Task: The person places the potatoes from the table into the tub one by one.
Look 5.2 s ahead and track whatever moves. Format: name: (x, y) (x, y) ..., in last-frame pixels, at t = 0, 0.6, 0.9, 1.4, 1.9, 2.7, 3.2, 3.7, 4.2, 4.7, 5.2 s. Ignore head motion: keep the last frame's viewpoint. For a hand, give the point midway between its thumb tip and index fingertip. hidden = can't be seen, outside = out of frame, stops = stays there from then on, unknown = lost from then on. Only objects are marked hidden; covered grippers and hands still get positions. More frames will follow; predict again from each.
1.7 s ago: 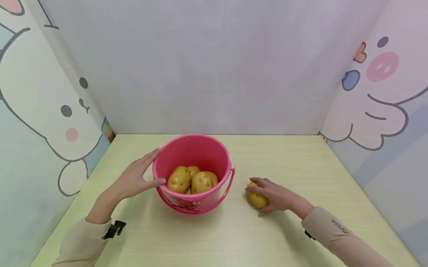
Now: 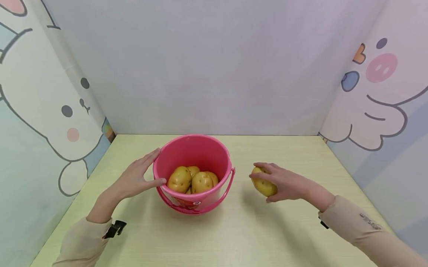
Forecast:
yellow potato: (265, 182) (267, 173) (267, 167) (263, 154) (254, 141) (229, 133) (215, 137) (204, 141) (197, 143) (193, 147) (193, 153)
right hand: (260, 192) (262, 184) (261, 178) (257, 166) (247, 151) (222, 144) (207, 147) (196, 149) (188, 149) (183, 153) (183, 156)

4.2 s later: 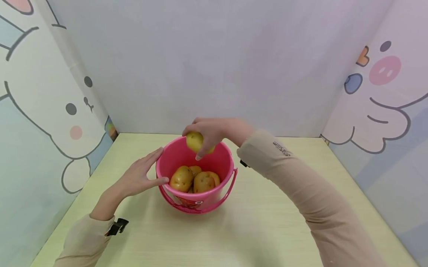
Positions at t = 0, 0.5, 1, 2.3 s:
yellow potato: (199, 142) (195, 146) (195, 153) (205, 165)

